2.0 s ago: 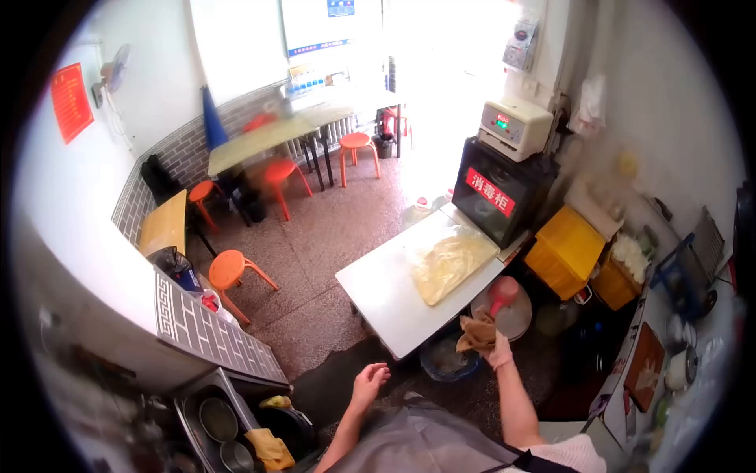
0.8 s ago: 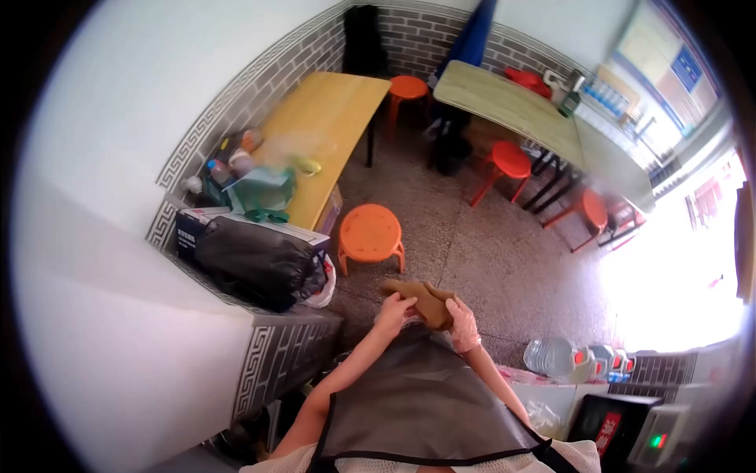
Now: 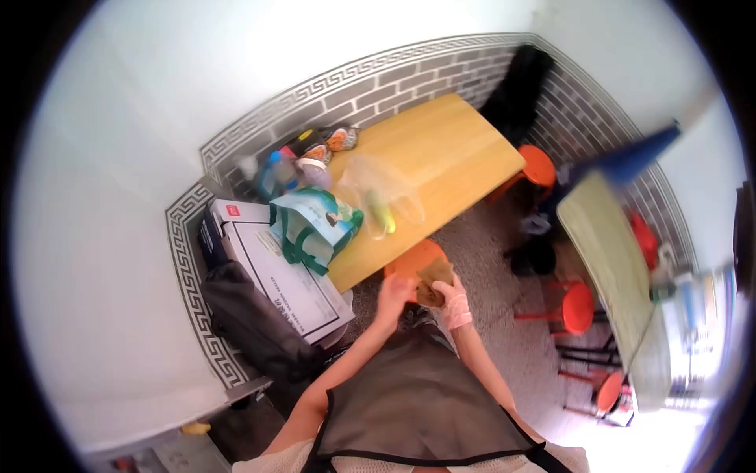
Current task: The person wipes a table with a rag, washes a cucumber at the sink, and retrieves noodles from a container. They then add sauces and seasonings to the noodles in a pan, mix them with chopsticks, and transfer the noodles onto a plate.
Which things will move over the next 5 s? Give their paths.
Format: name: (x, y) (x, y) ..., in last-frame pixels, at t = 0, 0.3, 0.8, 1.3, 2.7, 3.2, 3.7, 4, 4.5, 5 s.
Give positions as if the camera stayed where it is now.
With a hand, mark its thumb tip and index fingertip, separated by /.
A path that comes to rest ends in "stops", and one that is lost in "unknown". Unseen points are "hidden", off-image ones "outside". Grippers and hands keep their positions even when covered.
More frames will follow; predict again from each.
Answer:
brown rag: (433, 283) (449, 187) (438, 184) (438, 184) (429, 173) (449, 176) (373, 261) (385, 179) (504, 163) (339, 284)
green printed tote bag: (314, 227) (317, 221) (295, 206) (294, 205) (297, 219) stops
cucumber: (380, 212) (380, 212) (380, 212) (380, 212) (376, 215) (374, 210) (357, 254) (375, 230) (398, 224) (386, 315)
large clear plastic bag: (380, 195) (380, 195) (380, 195) (380, 195) (393, 227) (390, 223) (387, 271) (408, 238) (430, 230) (421, 303)
left hand: (412, 284)/(409, 276) (330, 234)/(323, 247) (301, 238)/(285, 236) (294, 219)/(283, 200) (391, 222)/(376, 227) (385, 220)/(363, 216) (379, 250)/(363, 257) (399, 231)/(385, 233) (422, 223)/(408, 226) (412, 305)/(400, 313)
right hand: (436, 283)/(439, 268) (448, 189)/(454, 174) (389, 194)/(382, 171) (423, 223)/(418, 202) (427, 172)/(423, 159) (453, 177)/(443, 164) (369, 247)/(360, 241) (407, 164)/(391, 157) (501, 159)/(498, 146) (360, 267)/(349, 268)

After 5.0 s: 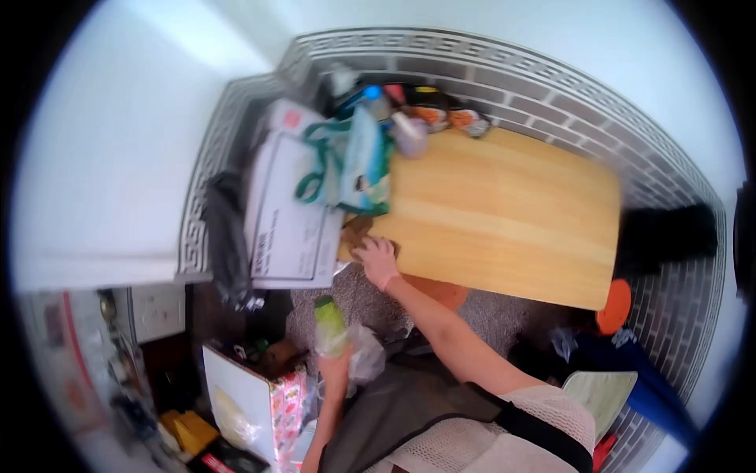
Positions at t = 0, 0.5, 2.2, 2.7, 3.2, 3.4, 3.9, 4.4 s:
brown rag: (360, 236) (340, 292) (223, 385) (223, 385) (223, 385) (223, 385) (223, 385) hidden
cucumber: (330, 326) (222, 411) (118, 327) (109, 310) (102, 352) (106, 361) (107, 388) (114, 400)
large clear plastic bag: (356, 352) (244, 420) (129, 336) (119, 324) (112, 370) (117, 381) (118, 390) (122, 409)
left hand: (350, 344)/(340, 337) (235, 414)/(239, 411) (130, 336)/(131, 335) (128, 342)/(131, 341) (124, 394)/(124, 393) (129, 401)/(128, 401) (128, 399)/(134, 405) (130, 424)/(131, 423)
right hand: (368, 257)/(358, 249) (298, 324)/(291, 314) (120, 324)/(121, 323) (110, 308)/(112, 305) (104, 350)/(103, 349) (106, 359)/(108, 357) (106, 383)/(109, 387) (115, 399)/(117, 401)

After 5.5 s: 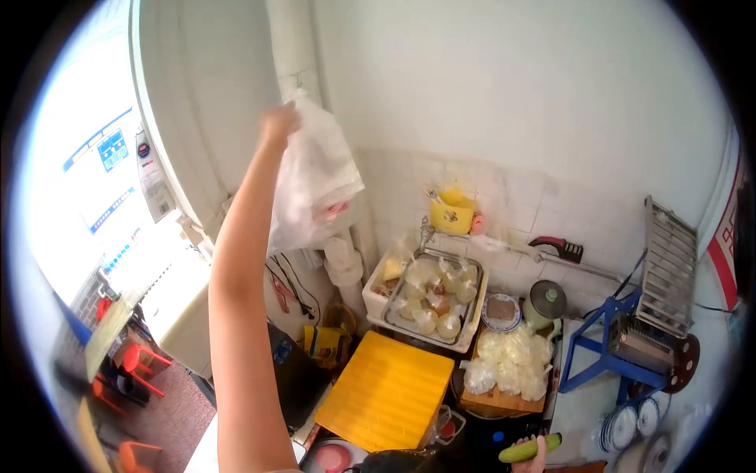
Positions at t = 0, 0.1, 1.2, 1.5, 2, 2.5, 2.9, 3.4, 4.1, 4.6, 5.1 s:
cucumber: (529, 448) (530, 450) (524, 460) (521, 470) (519, 442) (494, 450) outside outside outside hidden hidden
large clear plastic bag: (295, 189) (297, 181) (307, 179) (307, 179) (307, 179) (307, 179) (307, 179) (307, 179) hidden hidden hidden
small tied bag of pale food: hidden hidden (426, 266) (425, 268) (408, 276) (464, 407) outside outside (580, 448) hidden hidden
yellow bin lid: (385, 393) (385, 393) (385, 393) (385, 393) (385, 393) (385, 393) (390, 395) (387, 394) (418, 407) (418, 407) hidden
left hand: (288, 106)/(290, 106) (295, 95)/(297, 95) (353, 233)/(350, 221) (420, 268)/(415, 259) (396, 276)/(407, 274) (477, 452)/(486, 444) (378, 436)/(377, 442) (362, 431)/(374, 435) (406, 461)/(398, 466) unknown
right hand: (541, 438)/(533, 439) (541, 440)/(532, 441) (536, 450)/(530, 450) (533, 459)/(528, 460) (523, 434)/(520, 430) (482, 462)/(494, 445) outside outside (596, 470)/(595, 466) unknown

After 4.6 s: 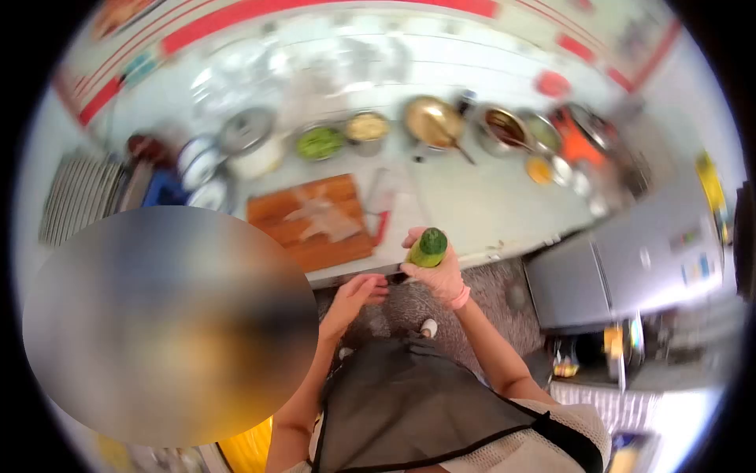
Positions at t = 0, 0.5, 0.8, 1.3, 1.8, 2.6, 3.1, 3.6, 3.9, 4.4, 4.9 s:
cucumber: (428, 248) (596, 296) (616, 317) (639, 318) (637, 335) (634, 344) (640, 344) (636, 334) (633, 336) (636, 348) (641, 348)
metal peeler: hidden hidden hidden hidden hidden hidden (626, 360) (626, 360) (628, 358) (641, 343) (640, 347)
left hand: (374, 283)/(382, 280) (598, 284)/(597, 292) (621, 309)/(615, 318) (644, 314)/(639, 322) (641, 328)/(637, 337) (638, 336)/(635, 341) (641, 338)/(640, 344) (639, 329)/(636, 337) (636, 331)/(633, 338) (638, 343)/(637, 349) (643, 343)/(642, 350)
right hand: (406, 267)/(416, 235) (591, 323)/(609, 311) (612, 356)/(611, 352) (635, 344)/(633, 342) (638, 356)/(637, 353) (638, 338)/(638, 335) (641, 342)/(644, 342) (617, 353)/(616, 353) (632, 355)/(632, 355) (645, 346)/(647, 344) (645, 347)/(645, 347)

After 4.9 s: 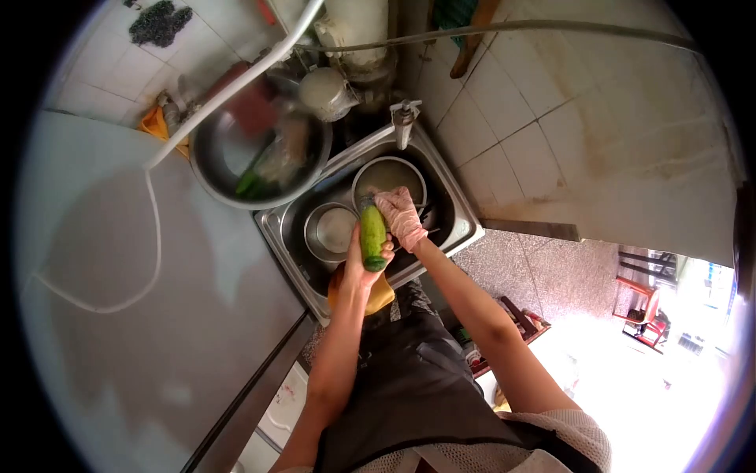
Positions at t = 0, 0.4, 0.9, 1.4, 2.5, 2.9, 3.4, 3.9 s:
cucumber: (372, 238) (369, 235) (374, 246) (349, 265) hidden hidden (326, 234) (326, 241)
metal peeler: (369, 202) (355, 245) (367, 210) hidden hidden hidden hidden hidden
left hand: (356, 222)/(379, 219) (350, 223)/(376, 226) (357, 229)/(375, 226) (341, 242)/(356, 240) (357, 208)/(364, 207) (314, 223)/(322, 218) (318, 222)/(330, 225) (326, 223)/(329, 221)
right hand: (370, 212)/(371, 200) (370, 239)/(367, 223) (373, 218)/(375, 210) (375, 235)/(380, 223) (342, 243)/(346, 241) (337, 245)/(338, 238) (334, 237)/(333, 225) (349, 243)/(352, 220)

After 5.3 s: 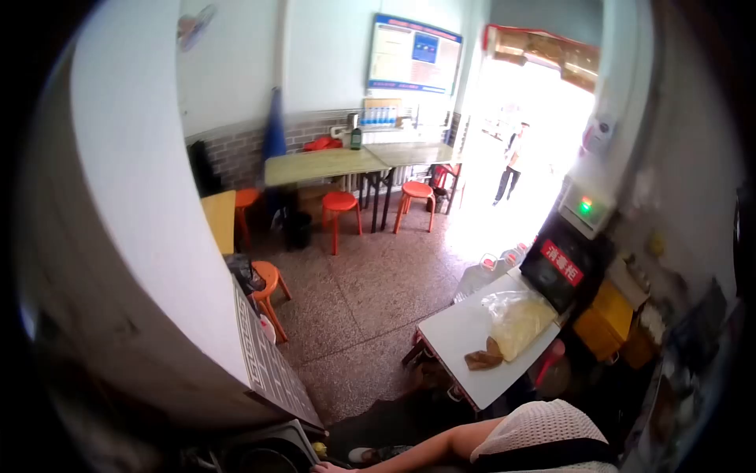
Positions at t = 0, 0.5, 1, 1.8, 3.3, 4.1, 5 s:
yellow bin lid: (607, 317) (607, 317) (607, 317) (607, 317) (606, 313) (610, 295) (609, 292)
plastic-wrapped brown food block: hidden hidden hidden (641, 389) (662, 294) (656, 297) (656, 297)

